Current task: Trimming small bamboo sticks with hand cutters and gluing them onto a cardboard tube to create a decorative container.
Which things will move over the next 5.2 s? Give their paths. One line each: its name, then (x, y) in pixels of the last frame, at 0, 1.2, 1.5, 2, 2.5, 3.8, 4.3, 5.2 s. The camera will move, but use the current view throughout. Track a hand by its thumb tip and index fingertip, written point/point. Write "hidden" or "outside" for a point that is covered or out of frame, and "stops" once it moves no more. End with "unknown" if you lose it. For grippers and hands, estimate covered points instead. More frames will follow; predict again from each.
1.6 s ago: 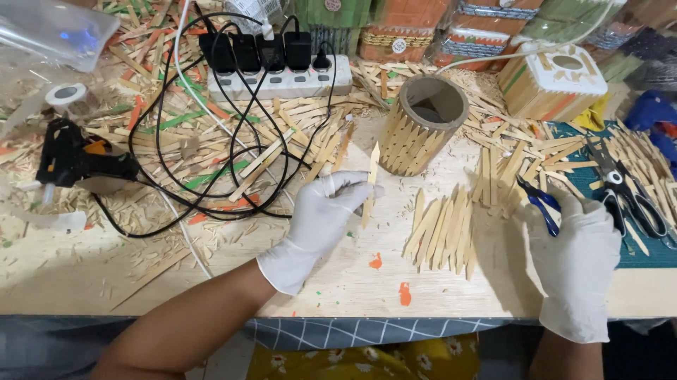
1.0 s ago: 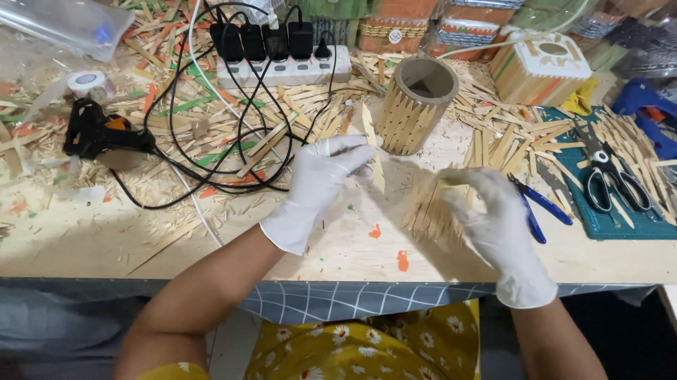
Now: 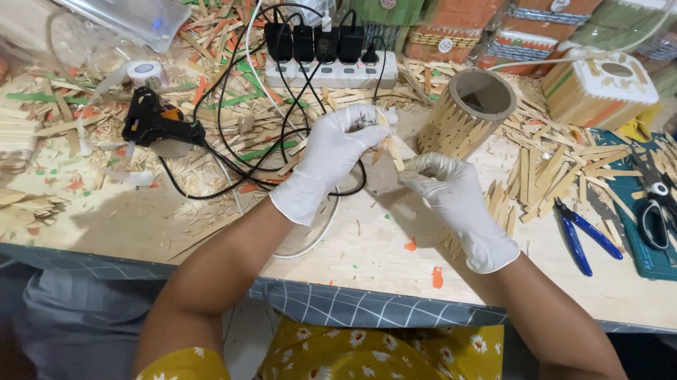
pointed bamboo stick: (389, 140) (123, 177) (105, 166) (195, 89) (274, 107) (283, 124) stops
black hot glue gun: (157, 121) (147, 120) (152, 102) (307, 74) (344, 113) (343, 123) (350, 122) (333, 126)
left hand: (394, 125)/(391, 117) (95, 206)/(75, 190) (82, 196)/(50, 183) (164, 105)/(145, 83) (252, 121)/(237, 96) (270, 133)/(259, 110) (272, 132)/(261, 112) (269, 129)/(257, 108)
right hand: (395, 177)/(401, 171) (182, 148)/(168, 106) (172, 126)/(171, 88) (310, 110)/(311, 80) (343, 134)/(342, 156) (350, 138)/(356, 168) (353, 139)/(354, 161) (321, 141)/(332, 155)

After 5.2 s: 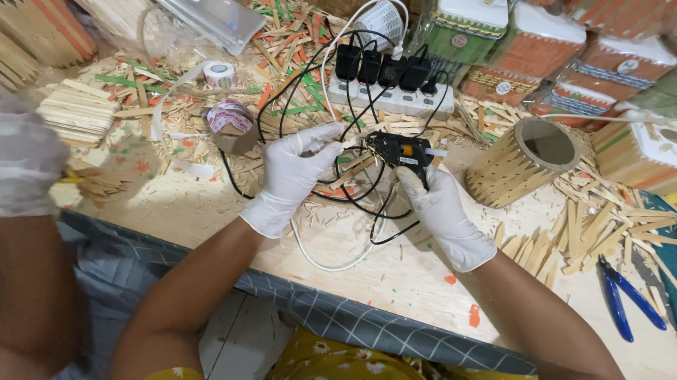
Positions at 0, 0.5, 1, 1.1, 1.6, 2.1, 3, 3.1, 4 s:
pointed bamboo stick: (357, 142) (234, 67) (248, 120) (262, 120) (494, 183) (600, 210) (539, 159) (541, 156) (533, 155)
black hot glue gun: (400, 151) (349, 108) (237, 117) stops
cardboard tube covered with bamboo sticks: (521, 161) (521, 161) (521, 161) (521, 161) (521, 161) (518, 167) (494, 146) stops
left hand: (343, 145)/(336, 124) (194, 88)/(176, 61) (214, 144)/(184, 105) (225, 139)/(197, 97) (479, 162)/(480, 132) (586, 193)/(620, 143) (556, 104)/(533, 107) (560, 97)/(526, 118) (530, 156)/(551, 116)
right hand: (386, 164)/(393, 178) (355, 132)/(357, 110) (261, 125)/(259, 114) (301, 136)/(302, 123) (527, 191)/(537, 197) (585, 239)/(592, 232) (535, 189)/(543, 183) (538, 187)/(545, 181) (528, 186)/(535, 182)

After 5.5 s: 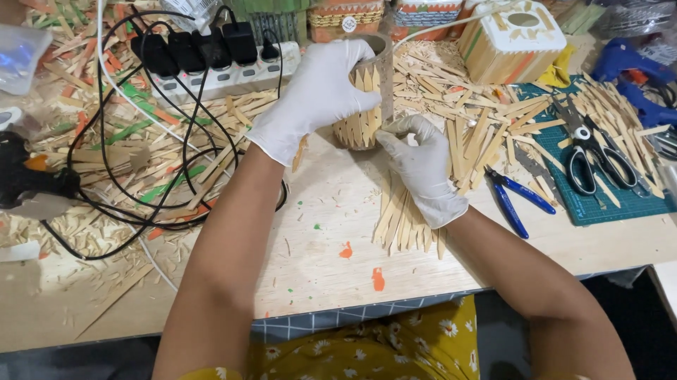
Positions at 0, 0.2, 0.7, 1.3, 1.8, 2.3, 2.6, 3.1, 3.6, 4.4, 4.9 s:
pointed bamboo stick: (377, 106) (377, 108) (376, 108) (374, 111) (378, 117) (381, 121) hidden hidden hidden hidden hidden
cardboard tube covered with bamboo sticks: (363, 95) (365, 95) (364, 95) (363, 98) (365, 101) (371, 107) (373, 113) (371, 122) (372, 115) stops
left hand: (375, 93)/(356, 80) (374, 97)/(351, 76) (372, 97)/(353, 77) (366, 102)/(343, 74) (378, 105)/(361, 91) (384, 87)/(359, 96) (400, 100)/(374, 120) (391, 95)/(355, 119) (369, 47)/(378, 35) (335, 51)/(321, 41) (404, 72)/(376, 75)
right hand: (375, 133)/(391, 135) (378, 134)/(386, 133) (385, 122)/(400, 139) (375, 129)/(402, 156) (381, 131)/(396, 160) (378, 126)/(390, 156) (385, 145)/(395, 165) (420, 115)/(428, 115) (390, 143)/(408, 89) (409, 119)/(412, 92) (455, 126)/(447, 102)

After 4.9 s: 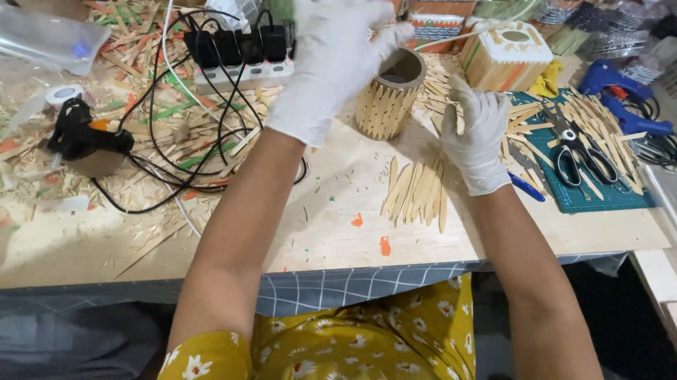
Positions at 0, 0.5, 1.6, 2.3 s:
left hand: (422, 45)/(398, 51) (399, 83)/(398, 42) (374, 167)/(367, 171) (378, 168)/(368, 169)
right hand: (460, 101)/(454, 77) (431, 113)/(425, 99) (463, 124)/(466, 137) (440, 149)/(435, 140)

